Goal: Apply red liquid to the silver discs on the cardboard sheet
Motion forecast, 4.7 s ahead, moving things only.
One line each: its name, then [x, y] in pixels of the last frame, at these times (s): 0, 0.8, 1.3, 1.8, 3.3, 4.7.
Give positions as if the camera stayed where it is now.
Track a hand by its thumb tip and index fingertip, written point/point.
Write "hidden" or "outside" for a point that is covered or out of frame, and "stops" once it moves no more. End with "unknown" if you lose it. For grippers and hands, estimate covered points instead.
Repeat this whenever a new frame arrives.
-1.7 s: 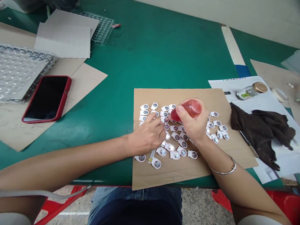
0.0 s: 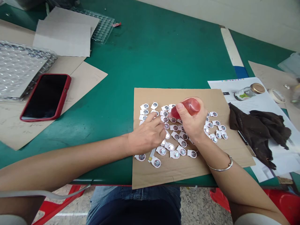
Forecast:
metal tweezers with yellow end: [156, 144] [156, 140] [155, 120] [153, 109] [151, 110] [150, 110]
left hand: [164, 131]/[160, 133] [162, 128]/[156, 134] [162, 122]/[164, 125] [163, 119]/[162, 119] stops

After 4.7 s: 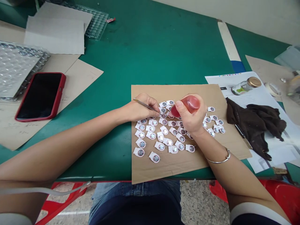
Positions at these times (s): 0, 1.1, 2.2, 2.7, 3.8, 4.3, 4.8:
red squeeze bottle with needle tip: [187, 106] [220, 92] [167, 95] [161, 100] [154, 104] stops
metal tweezers with yellow end: [147, 107] [136, 94] [124, 129] [124, 132] [127, 141] stops
left hand: [160, 116]/[159, 115] [155, 107]/[155, 104] [135, 125]/[138, 124] [134, 125]/[134, 128] [137, 128]/[134, 132] stops
right hand: [175, 104]/[183, 101] [232, 82]/[221, 84] [163, 86]/[166, 89] [152, 94]/[159, 94] [144, 104]/[150, 101] [143, 104]/[150, 101] [145, 103]/[151, 99]

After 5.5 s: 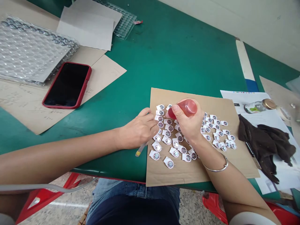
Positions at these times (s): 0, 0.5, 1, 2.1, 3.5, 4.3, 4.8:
metal tweezers with yellow end: [146, 140] [146, 135] [146, 108] [143, 107] stops
left hand: [158, 129]/[152, 133] [156, 127]/[152, 131] [157, 118]/[158, 119] stops
right hand: [172, 107]/[178, 104] [169, 109]/[177, 107] [172, 112]/[178, 109] [169, 113]/[176, 110] [173, 110]/[179, 108] [174, 108]/[180, 107] [175, 108]/[182, 106]

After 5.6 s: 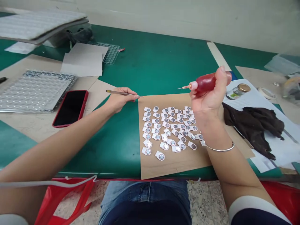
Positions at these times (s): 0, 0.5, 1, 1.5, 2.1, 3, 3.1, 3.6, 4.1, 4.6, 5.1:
red squeeze bottle with needle tip: [210, 81] [245, 49] [189, 79] [164, 100] [161, 105] [156, 110] stops
metal tweezers with yellow end: [123, 94] [137, 90] [136, 100] [131, 138] [134, 139] [138, 149] [138, 149] [138, 149] [137, 149] [137, 148] [136, 145]
left hand: [140, 97]/[137, 96] [150, 93]/[147, 93] [147, 101]/[145, 102] [142, 131]/[145, 129] [142, 132]/[143, 135] [146, 136]/[143, 138] [146, 136]/[143, 139] [146, 136]/[143, 138] stops
right hand: [229, 70]/[213, 77] [284, 20]/[248, 42] [193, 66]/[185, 75] [159, 95]/[161, 96] [154, 101]/[158, 101] [147, 112]/[152, 109] [146, 112]/[152, 109] [147, 112]/[152, 109] [147, 111]/[152, 109] [147, 111]/[154, 108] [147, 110]/[154, 107]

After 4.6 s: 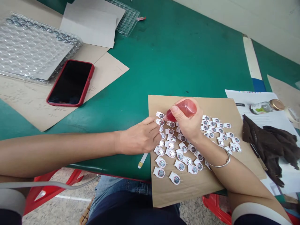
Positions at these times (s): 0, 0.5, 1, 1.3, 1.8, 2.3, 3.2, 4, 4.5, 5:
red squeeze bottle with needle tip: [182, 111] [183, 110] [185, 110] [184, 112] [188, 115] [182, 116] [182, 116] [184, 115] stops
metal tweezers with yellow end: [148, 149] [147, 146] [145, 142] [145, 141] [142, 115] [142, 112] stops
left hand: [161, 137]/[154, 138] [160, 135]/[154, 138] [158, 132]/[153, 136] [158, 131]/[152, 136] [157, 122]/[156, 123] stops
right hand: [170, 109]/[177, 106] [171, 108]/[179, 105] [171, 109]/[180, 106] [170, 111]/[179, 108] [175, 114]/[182, 109] [169, 117]/[176, 110] [169, 117]/[176, 111] [171, 115]/[178, 109] stops

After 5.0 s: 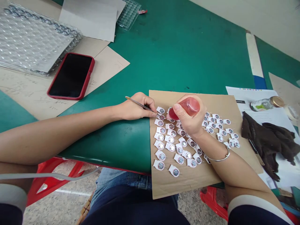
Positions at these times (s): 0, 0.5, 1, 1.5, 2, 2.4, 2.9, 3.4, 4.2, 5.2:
red squeeze bottle with needle tip: [185, 108] [186, 107] [186, 106] [227, 90] [238, 94] [232, 98] [219, 100] [198, 107] [195, 107] [196, 106]
metal tweezers with yellow end: [141, 105] [141, 105] [141, 105] [137, 101] [161, 128] [159, 127] [159, 133] [161, 141] stops
left hand: [157, 117]/[156, 116] [157, 116]/[157, 115] [157, 116]/[156, 115] [159, 110]/[158, 107] [173, 126]/[173, 127] [172, 126]/[171, 128] [170, 127]/[167, 130] [172, 132]/[166, 133] [172, 131]/[166, 133] [171, 130]/[167, 131]
right hand: [172, 107]/[179, 104] [174, 106]/[180, 103] [175, 105]/[181, 101] [241, 74]/[229, 86] [255, 74]/[239, 87] [244, 84]/[231, 93] [221, 88]/[215, 94] [187, 104]/[192, 102] [182, 105]/[189, 102] [183, 103]/[190, 101]

